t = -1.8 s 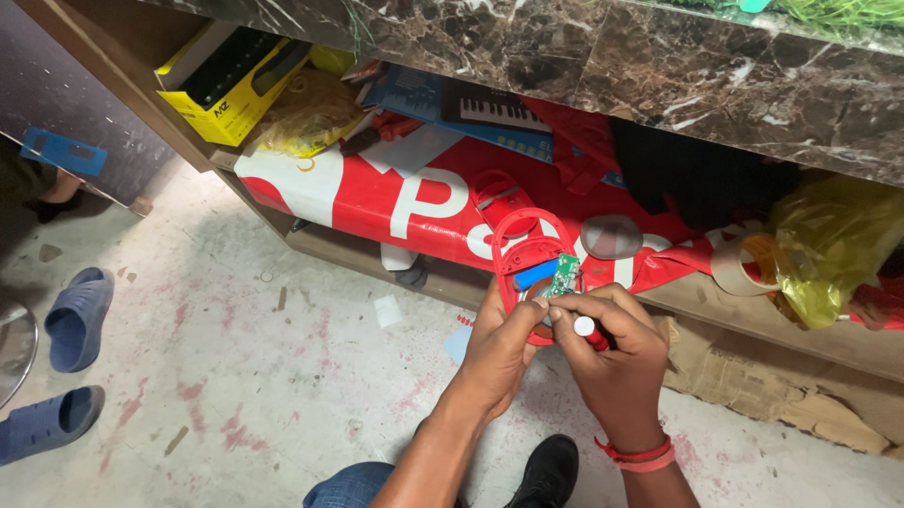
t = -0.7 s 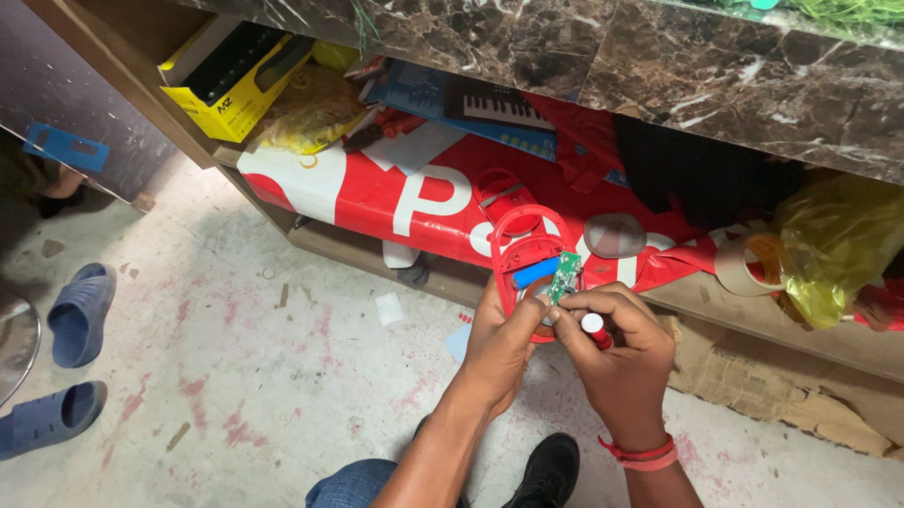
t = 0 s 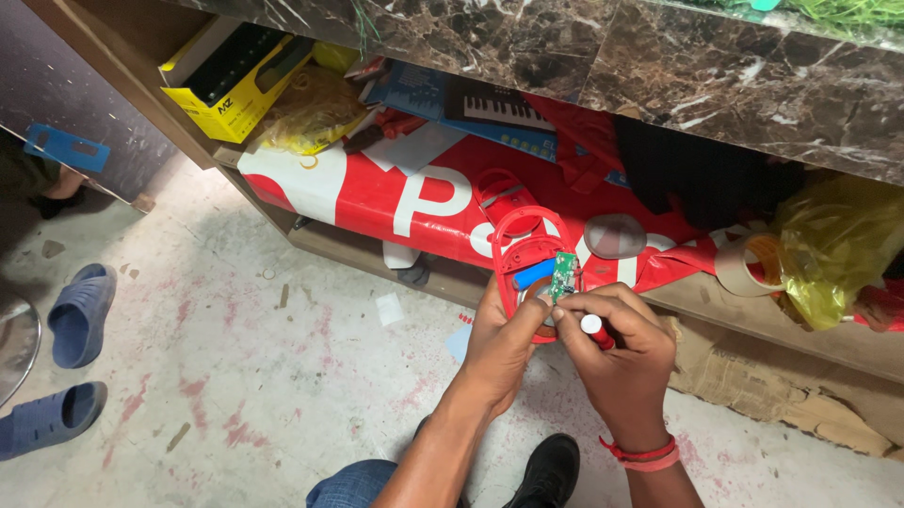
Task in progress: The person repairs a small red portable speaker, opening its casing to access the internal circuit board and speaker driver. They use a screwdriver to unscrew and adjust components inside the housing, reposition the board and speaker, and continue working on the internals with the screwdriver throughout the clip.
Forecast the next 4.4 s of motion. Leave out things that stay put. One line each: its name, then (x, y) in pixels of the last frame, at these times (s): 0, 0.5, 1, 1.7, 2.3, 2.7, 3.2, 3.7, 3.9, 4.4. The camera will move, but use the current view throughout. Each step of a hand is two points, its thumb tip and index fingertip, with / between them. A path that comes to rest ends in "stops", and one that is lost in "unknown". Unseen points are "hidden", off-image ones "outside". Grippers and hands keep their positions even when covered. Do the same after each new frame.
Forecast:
red screwdriver with white cap: (600, 336) (604, 326) (608, 321) (609, 324) (613, 321) (612, 316) (617, 320) (613, 324) (612, 324) (599, 330)
left hand: (546, 297)/(545, 255) (547, 295)/(547, 254) (556, 297)/(546, 247) (558, 300)/(546, 250) (562, 301)/(547, 251) (564, 300)/(548, 252) (564, 297)/(545, 248) (561, 298)/(544, 248) (563, 298)/(546, 248) (530, 296)/(535, 251)
right hand: (561, 311)/(565, 299) (568, 304)/(569, 298) (570, 305)/(570, 297) (574, 308)/(571, 299) (578, 305)/(577, 298) (580, 303)/(578, 298) (581, 303)/(580, 295) (574, 309)/(574, 296) (575, 309)/(576, 298) (565, 310)/(567, 297)

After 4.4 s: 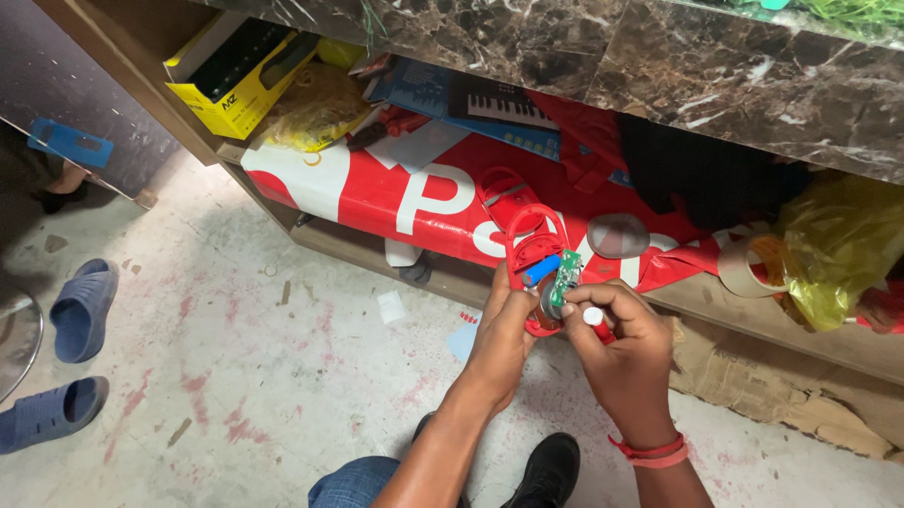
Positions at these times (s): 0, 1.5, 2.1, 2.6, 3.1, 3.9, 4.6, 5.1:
left hand: (532, 295)/(538, 249) (552, 311)/(542, 246) stops

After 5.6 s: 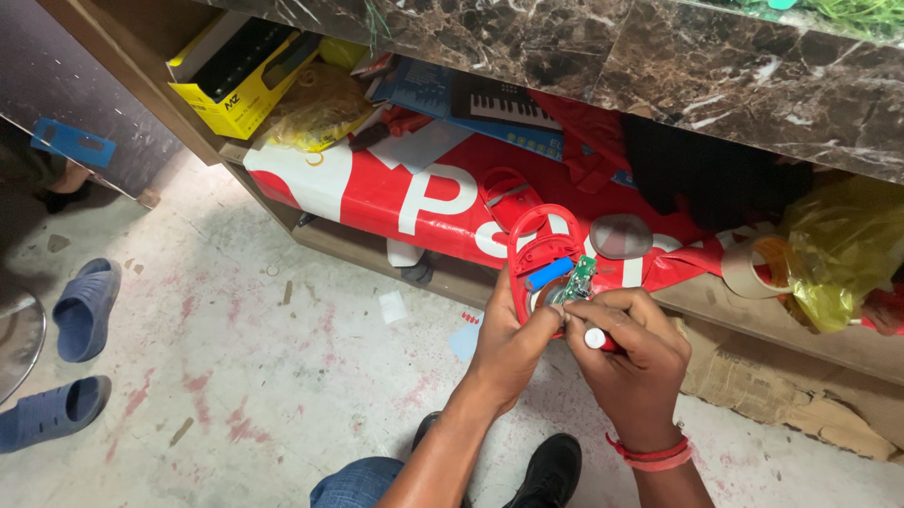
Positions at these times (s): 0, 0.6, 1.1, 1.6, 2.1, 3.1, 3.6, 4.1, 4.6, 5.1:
green circuit board: (579, 279) (577, 279) (577, 279) (574, 277) (573, 278) (569, 283) (569, 283) (570, 283) (566, 283) (561, 283)

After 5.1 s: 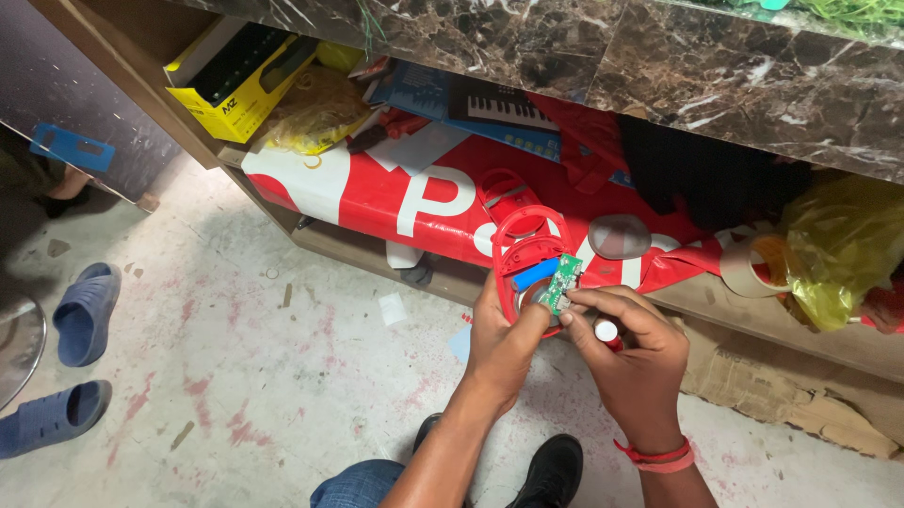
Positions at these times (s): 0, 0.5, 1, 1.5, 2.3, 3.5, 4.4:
green circuit board: (559, 284) (560, 284) (559, 284) (560, 284) (557, 284) (537, 274) (515, 266)
red screwdriver with white cap: (613, 340) (611, 339) (609, 341) (609, 340) (607, 341) (649, 335) (605, 300)
left hand: (542, 307)/(544, 256) (541, 307)/(544, 255) (541, 305)/(541, 253) (541, 308)/(542, 255) (541, 305)/(543, 254) (525, 291)/(530, 254) (502, 285)/(524, 262)
right hand: (566, 319)/(573, 291) (566, 317)/(570, 291) (564, 318)/(572, 290) (565, 316)/(572, 291) (562, 318)/(569, 291) (738, 308)/(662, 296) (607, 303)/(606, 287)

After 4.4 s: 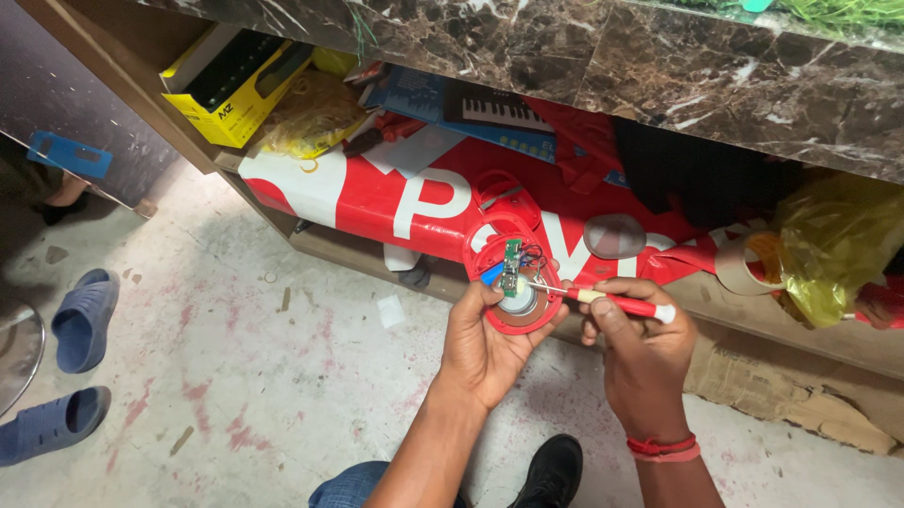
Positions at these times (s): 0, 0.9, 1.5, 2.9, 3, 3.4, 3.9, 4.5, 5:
green circuit board: (511, 267) (521, 268) (531, 270) (538, 276) (540, 277) (545, 280) stops
red screwdriver with white cap: (600, 299) (608, 297) (620, 295) (640, 290) (627, 282) (605, 282) stops
left hand: (498, 286)/(520, 263) (507, 288)/(531, 259) (515, 288)/(542, 262) (527, 289)/(547, 265) (527, 293)/(545, 265) (532, 296)/(544, 266) (528, 299)/(542, 265) (527, 291)/(542, 264) (520, 294)/(541, 262)
right hand: (603, 303)/(602, 287) (618, 301)/(612, 289) (635, 295)/(623, 288) (626, 289)/(622, 264) (595, 295)/(611, 266) (557, 311)/(580, 277) (559, 306)/(582, 275) (567, 302)/(587, 273) (567, 302)/(586, 272)

